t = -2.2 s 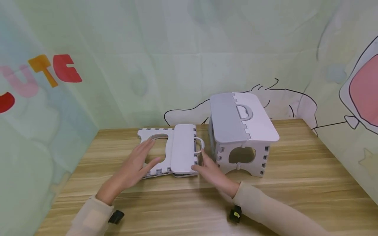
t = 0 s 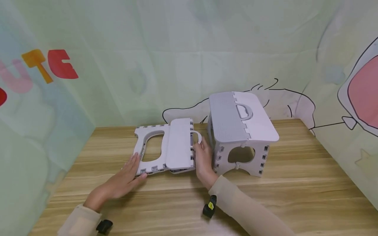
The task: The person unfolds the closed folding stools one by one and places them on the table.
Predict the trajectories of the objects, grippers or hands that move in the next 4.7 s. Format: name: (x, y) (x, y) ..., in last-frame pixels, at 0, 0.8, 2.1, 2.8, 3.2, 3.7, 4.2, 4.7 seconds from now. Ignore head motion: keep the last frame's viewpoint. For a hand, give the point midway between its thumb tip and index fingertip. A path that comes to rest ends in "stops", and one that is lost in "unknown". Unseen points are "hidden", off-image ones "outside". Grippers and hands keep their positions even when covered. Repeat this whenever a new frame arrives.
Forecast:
light gray folding stool: (166, 148) (162, 142) (149, 135) (142, 134) (136, 133) (130, 132) (127, 133) (122, 134)
left hand: (137, 164) (132, 160) (123, 156) (119, 155) (117, 155) (115, 156) (111, 158) (109, 157)
right hand: (191, 140) (185, 127) (165, 115) (149, 108) (139, 104) (130, 102) (123, 101) (114, 98)

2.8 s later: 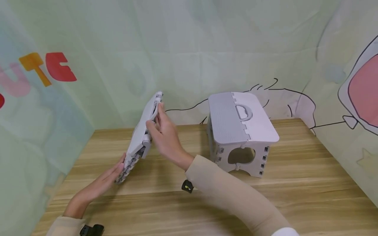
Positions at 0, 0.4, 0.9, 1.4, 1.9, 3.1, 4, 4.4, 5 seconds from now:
light gray folding stool: (141, 136) (135, 135) (129, 135) (126, 135) (121, 136) (109, 139) (103, 141) stops
left hand: (118, 158) (116, 157) (114, 158) (111, 160) (108, 159) (103, 156) (100, 156) stops
right hand: (148, 110) (138, 106) (128, 104) (122, 103) (112, 100) (85, 101) (76, 103) stops

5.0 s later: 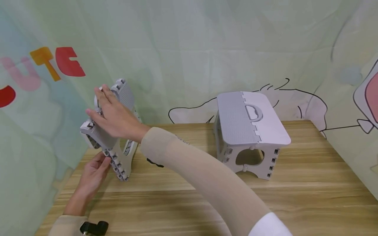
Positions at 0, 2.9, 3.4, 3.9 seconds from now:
light gray folding stool: (112, 138) (115, 129) (117, 129) (120, 130)
right hand: (87, 98) (113, 159) (118, 159) (121, 158)

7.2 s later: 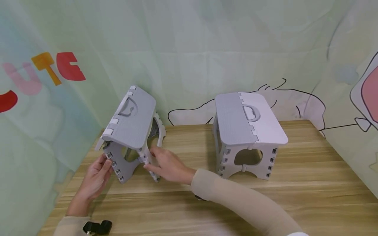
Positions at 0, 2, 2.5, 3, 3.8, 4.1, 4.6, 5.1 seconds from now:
right hand: (141, 160) (150, 160) (151, 160) (152, 159) (155, 147) (160, 134) (153, 118) (139, 111)

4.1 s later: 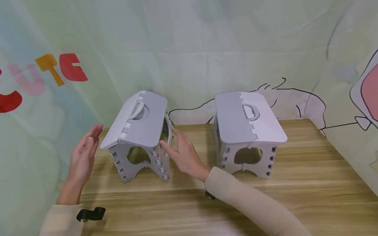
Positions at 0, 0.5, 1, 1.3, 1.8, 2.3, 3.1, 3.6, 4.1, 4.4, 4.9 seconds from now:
left hand: (90, 131) (99, 121) (113, 113) (119, 112) (122, 113) stops
right hand: (161, 133) (154, 118) (140, 111) (136, 110) (136, 113) (137, 113) stops

